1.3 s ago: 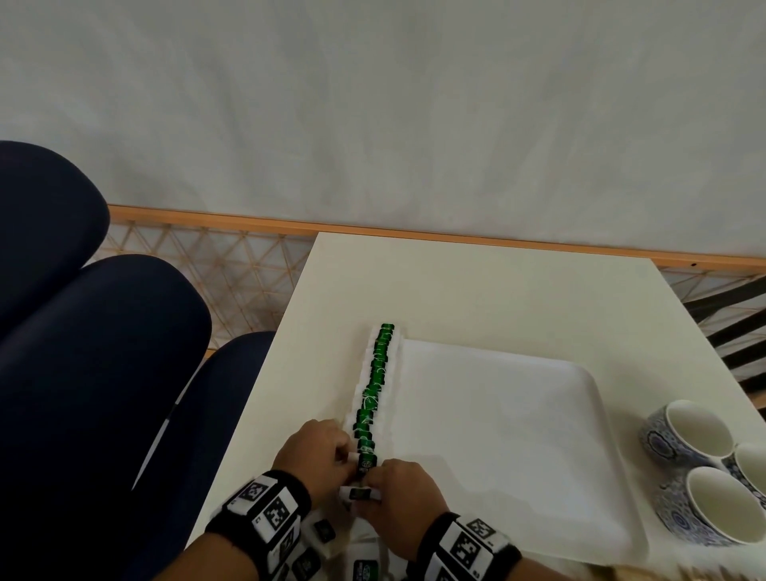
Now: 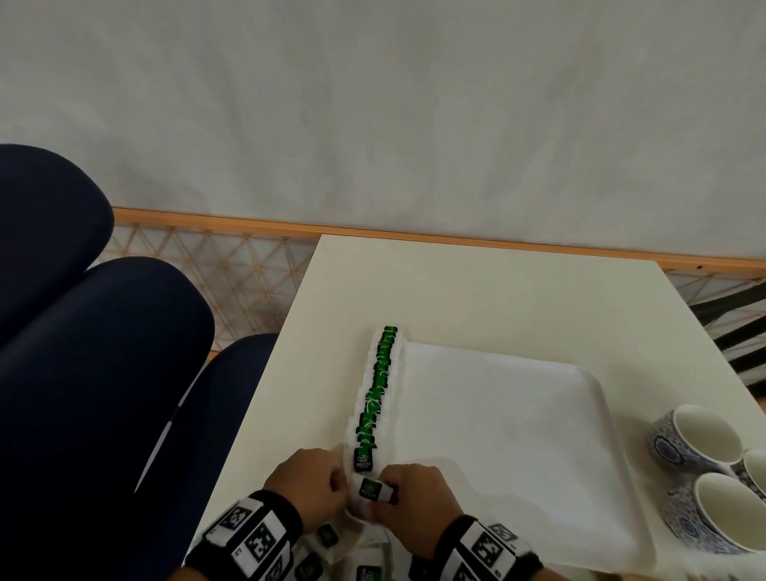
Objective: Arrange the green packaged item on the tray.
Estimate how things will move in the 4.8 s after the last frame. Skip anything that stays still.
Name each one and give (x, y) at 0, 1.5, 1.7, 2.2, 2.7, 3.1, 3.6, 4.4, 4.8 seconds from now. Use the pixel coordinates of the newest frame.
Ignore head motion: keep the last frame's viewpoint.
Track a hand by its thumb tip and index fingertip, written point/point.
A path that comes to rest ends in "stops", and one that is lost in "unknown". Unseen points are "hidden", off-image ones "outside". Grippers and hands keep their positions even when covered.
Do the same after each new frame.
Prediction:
white tea bag with green tag: (372, 491) (368, 474) stops
left hand: (348, 483)/(341, 493) (351, 458)/(340, 409) (355, 461)/(344, 408) (356, 456)/(345, 406) (359, 431)/(344, 388) (368, 404)/(354, 365) (374, 370)/(360, 343) (360, 357)/(355, 328) (306, 423)/(329, 402)
right hand: (358, 502)/(395, 506) (370, 480)/(396, 468) (390, 470)/(390, 467) (377, 447)/(388, 408) (382, 414)/(401, 374) (390, 395)/(405, 360) (396, 363)/(413, 339) (408, 350)/(420, 327) (400, 432)/(392, 426)

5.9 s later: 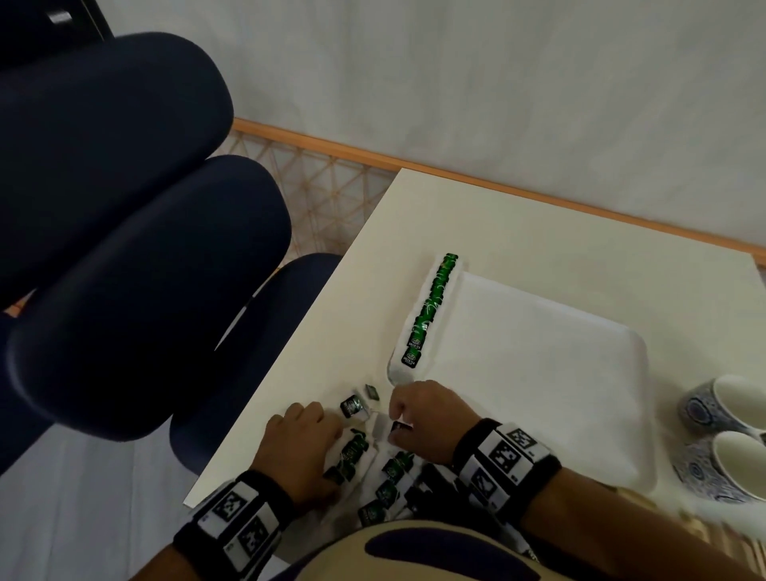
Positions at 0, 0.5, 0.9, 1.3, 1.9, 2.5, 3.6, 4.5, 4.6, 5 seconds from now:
stack of green-tagged tea bags: (349, 458) (291, 441) (291, 440) (294, 439) (304, 420) (332, 405) (403, 343) (425, 344) (418, 340) (407, 321)
white tea bag with green tag: hidden hidden hidden hidden hidden hidden (456, 345) (477, 351) (469, 346) (467, 319)
left hand: (342, 476)/(343, 424) (345, 525)/(303, 531) (346, 515)/(316, 529) (331, 469)/(289, 436) (319, 448)/(287, 445) (333, 426)/(310, 420) (409, 352)/(420, 355) (448, 349)/(443, 361) (445, 346)/(432, 357) (427, 324)/(425, 334)
right hand: (387, 433)/(392, 420) (337, 476)/(352, 411) (337, 473)/(343, 429) (357, 430)/(357, 399) (354, 439)/(351, 413) (327, 413)/(333, 397) (455, 327)/(452, 348) (457, 338)/(459, 351) (460, 331)/(453, 342) (459, 316)/(466, 341)

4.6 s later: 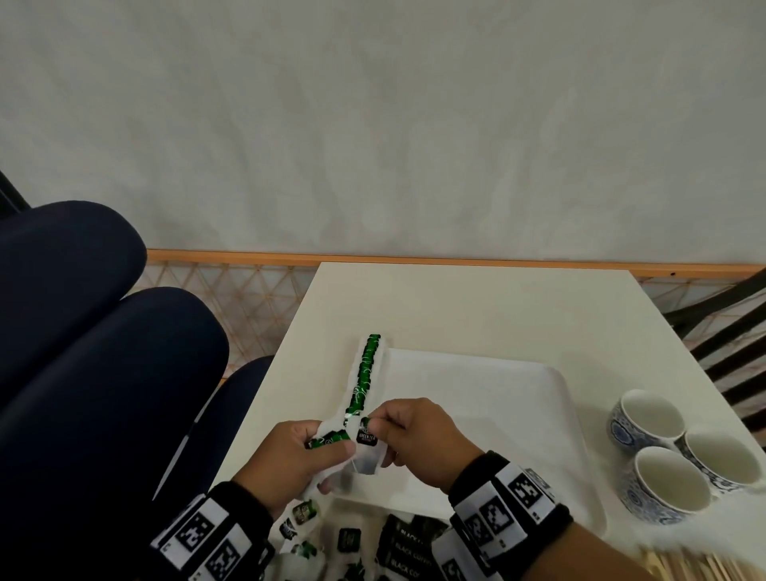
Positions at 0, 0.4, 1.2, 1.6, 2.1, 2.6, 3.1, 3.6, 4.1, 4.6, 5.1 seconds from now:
stack of green-tagged tea bags: (329, 444) (316, 426) (323, 395) (332, 394) (327, 379) (339, 379) (349, 377) hidden hidden hidden hidden
white tea bag with green tag: (369, 441) (364, 412) (397, 336) (397, 336) (391, 330) (390, 329) (390, 329) (390, 329) (390, 329) hidden hidden
white tea bag with green tag: hidden hidden hidden hidden hidden hidden hidden (359, 365) (398, 356) (396, 350) (397, 349)
left hand: (355, 444)/(348, 458) (336, 425)/(338, 435) (329, 395)/(338, 400) (336, 391)/(343, 396) (331, 378)/(339, 389) (339, 384)/(333, 382) (340, 379)/(331, 392) (341, 393)/(337, 384) (332, 397)/(330, 382) stops
right hand: (370, 422)/(368, 435) (365, 407)/(384, 428) (402, 340)/(408, 353) (406, 350)/(411, 351) (384, 336)/(397, 345) (346, 373)/(353, 390) (355, 367)/(354, 378) (365, 358)/(371, 372) (406, 344)/(405, 356) (406, 355)/(411, 346) (405, 353)/(415, 340)

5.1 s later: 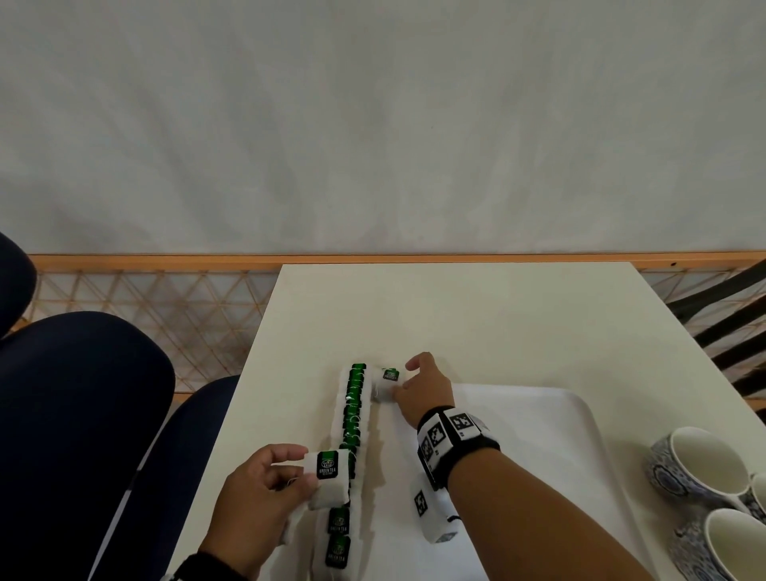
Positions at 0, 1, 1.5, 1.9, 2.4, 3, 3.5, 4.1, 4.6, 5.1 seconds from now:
white tea bag with green tag: (328, 474) (388, 387) (388, 384) (389, 383) (388, 382) (388, 382) hidden hidden hidden hidden
white tea bag with green tag: hidden hidden hidden hidden (300, 469) (357, 421) (386, 391) stops
left hand: (315, 480)/(309, 457) (313, 462)/(308, 444) (309, 465)/(302, 447) (309, 465)/(302, 450) (288, 423)/(306, 424) (317, 450)/(320, 443) (294, 457)/(301, 453) (288, 463)/(295, 459) (255, 566)/(256, 572) outside
right hand: (399, 386)/(409, 368) (393, 382)/(394, 392) (395, 374)/(400, 380) (400, 388)/(409, 386) (328, 425)/(345, 449) (361, 414)/(368, 428) (391, 388)/(404, 399) (380, 408)/(406, 388) (353, 509)/(364, 496) outside

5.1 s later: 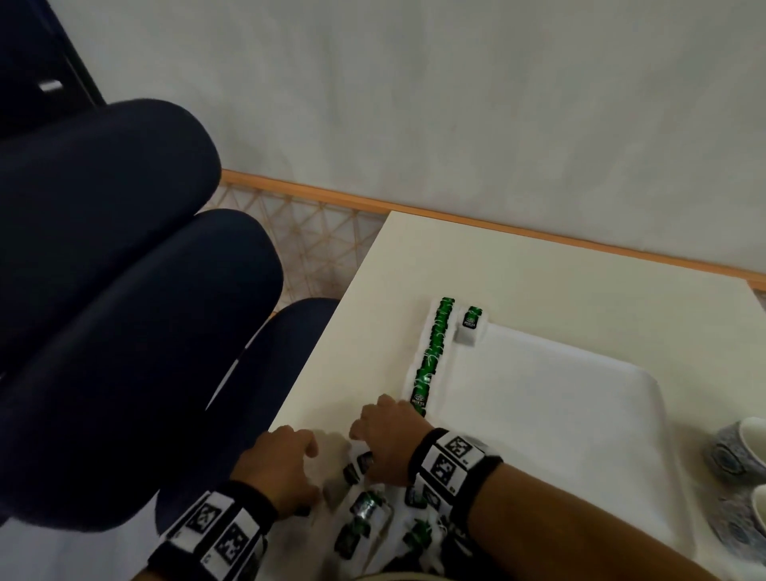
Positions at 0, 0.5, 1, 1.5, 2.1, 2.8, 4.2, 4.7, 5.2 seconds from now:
white tea bag with green tag: (364, 461) (375, 447) (400, 420) (412, 387) (476, 343) (470, 329) (477, 320) hidden hidden
white tea bag with green tag: hidden hidden hidden (378, 464) (378, 464) (384, 459) (433, 367) (470, 332) (469, 330)
left hand: (319, 491)/(321, 451) (350, 477)/(346, 458) (389, 434)/(400, 394) (413, 400)/(397, 392) (398, 388)/(398, 389) (386, 448)/(376, 438) (419, 369)/(411, 366) (391, 371)/(390, 366) (384, 375)/(383, 370)
right hand: (361, 468)/(355, 430) (371, 451)/(369, 444) (396, 434)/(384, 393) (412, 397)/(406, 378) (486, 336)/(479, 339) (477, 335)/(484, 327) (429, 375)/(428, 377) (469, 337)/(483, 347) (455, 346)/(487, 332)

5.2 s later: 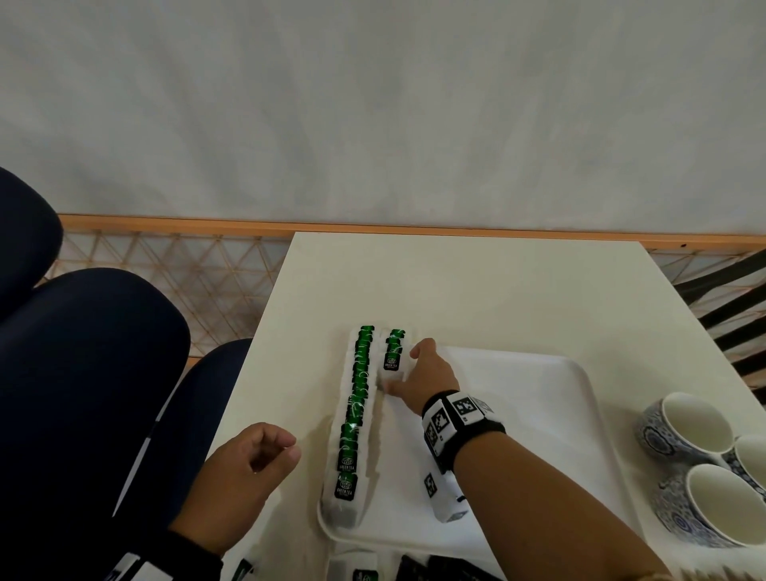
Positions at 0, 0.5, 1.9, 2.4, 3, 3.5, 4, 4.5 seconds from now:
white tea bag with green tag: hidden hidden (275, 542) (297, 511) (329, 461) (397, 401) (396, 369) (394, 368)
small bunch of green-tagged tea bags: hidden outside (246, 521) (245, 491) (287, 462) (300, 433) (305, 442) (308, 439)
left hand: (296, 453)/(293, 448) outside/(227, 540) (279, 540)/(280, 509) (288, 484)/(275, 480) (316, 472)/(317, 466) (335, 446)/(328, 437) (322, 424)/(325, 428) (318, 444)/(329, 431)
right hand: (381, 383)/(412, 357) (382, 413)/(399, 397) (293, 567)/(306, 534) (298, 512)/(317, 512) (319, 483)/(341, 464) (390, 397)/(419, 411) (389, 371)/(403, 366) (384, 382)/(407, 356)

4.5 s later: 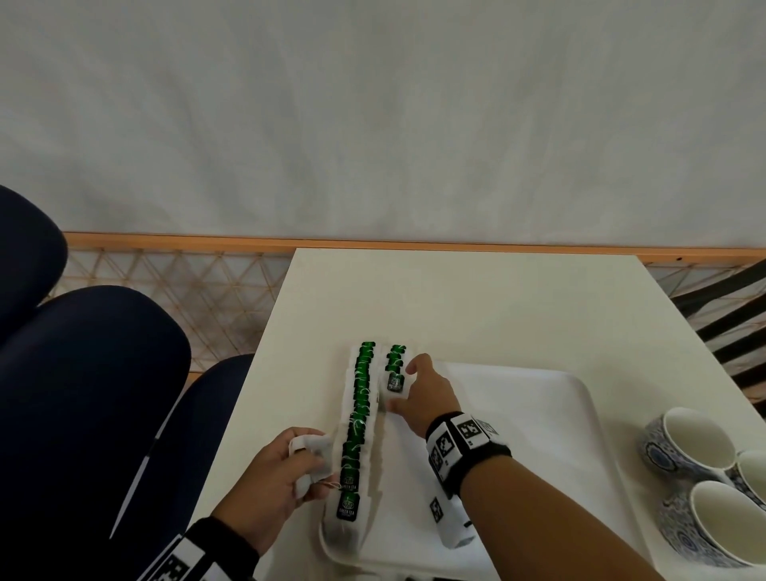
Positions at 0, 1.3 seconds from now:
small bunch of green-tagged tea bags: (310, 459) (294, 446)
left hand: (320, 463)/(331, 450) (326, 457)/(318, 433)
right hand: (386, 399)/(409, 372) (399, 397)/(422, 412)

